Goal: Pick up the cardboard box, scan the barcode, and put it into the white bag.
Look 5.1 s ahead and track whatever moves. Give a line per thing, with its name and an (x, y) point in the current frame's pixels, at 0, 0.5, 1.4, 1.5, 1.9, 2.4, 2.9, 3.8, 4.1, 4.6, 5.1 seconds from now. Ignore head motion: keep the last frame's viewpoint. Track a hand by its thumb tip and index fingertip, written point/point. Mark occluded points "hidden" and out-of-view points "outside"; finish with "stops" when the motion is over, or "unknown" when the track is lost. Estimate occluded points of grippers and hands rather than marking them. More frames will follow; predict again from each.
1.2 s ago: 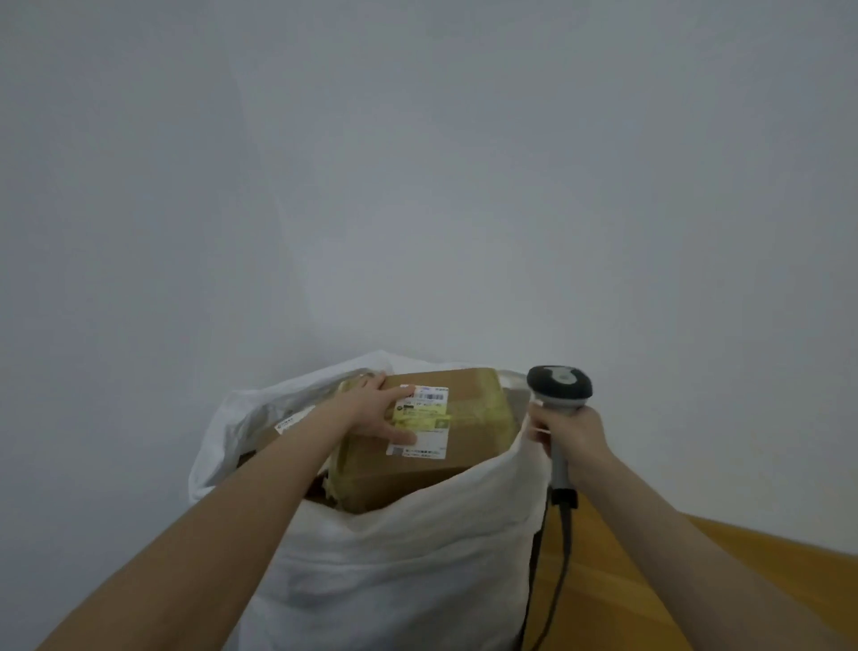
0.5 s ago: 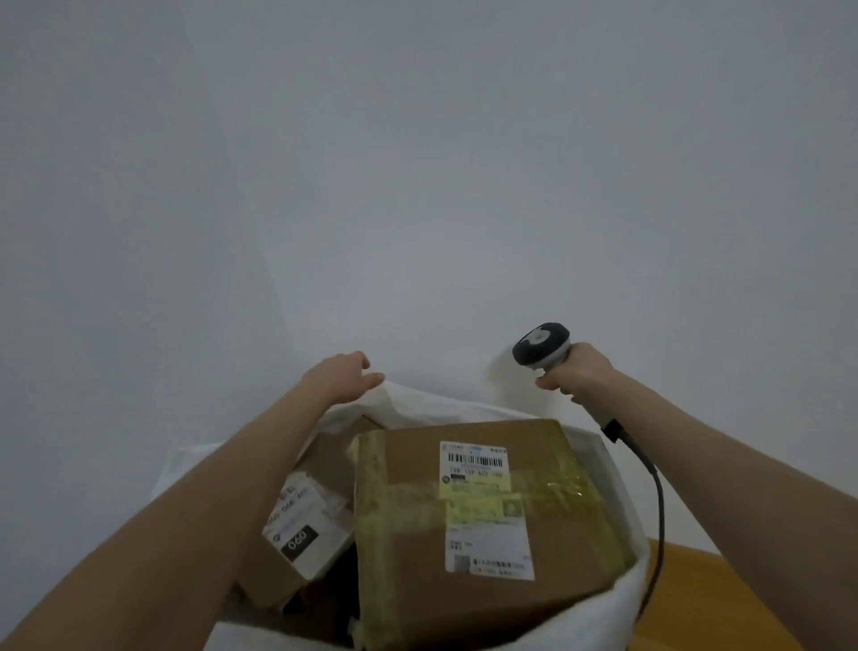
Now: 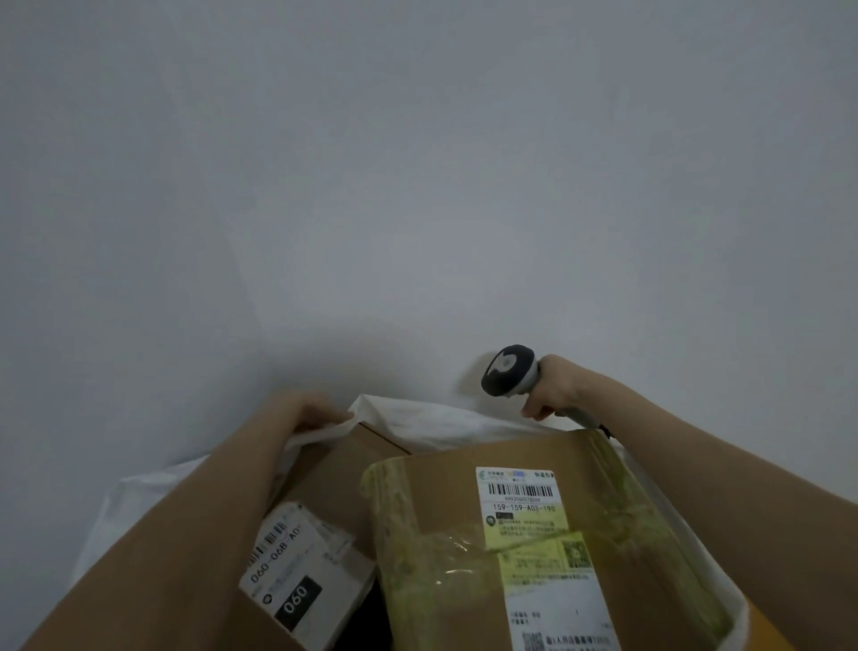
corded barcode scanner: (523, 377) (530, 357) (711, 444) (717, 436) (706, 457) (771, 504) (821, 472) outside outside outside outside
large white bag: (395, 564) (405, 538) (427, 534) (427, 525) (428, 536) (445, 540) outside outside outside outside outside
left hand: (355, 411)/(332, 422) (342, 350)/(332, 353) (561, 407)/(543, 402) (566, 355)/(570, 355) (628, 410)/(623, 374) (661, 361)/(674, 369) (692, 414)/(673, 382) outside outside outside outside
right hand: (526, 412)/(525, 396) (526, 393)/(529, 379) (665, 440)/(668, 440) (671, 427)/(674, 429) (662, 471)/(671, 459) (707, 484)/(711, 485) (755, 459)/(769, 454) (855, 631)/(820, 596) outside outside outside

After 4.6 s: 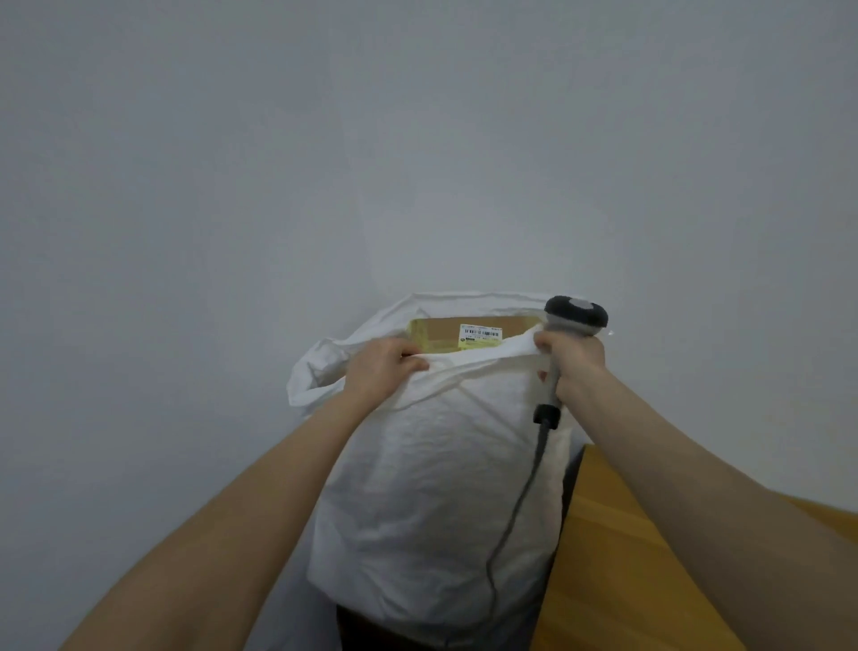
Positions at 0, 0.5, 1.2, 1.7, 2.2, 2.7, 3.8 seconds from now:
corded barcode scanner: (566, 345) (458, 362) (457, 324) (463, 314) (560, 313) (682, 355) (721, 413)
large white bag: (442, 463) (425, 468) (424, 449) (426, 434) (416, 439) (442, 443) (436, 453)
left hand: (426, 361)/(422, 361) (401, 392)/(401, 363) (275, 345)/(281, 376) (313, 273)/(305, 260) (489, 337)/(487, 302) (580, 352)/(546, 372) (577, 300)/(560, 286)
right hand: (539, 342)/(546, 341) (444, 378)/(449, 375) (430, 327)/(441, 327) (428, 306)/(449, 307) (529, 297)/(545, 305) (648, 336)/(659, 348) (686, 385)/(697, 397)

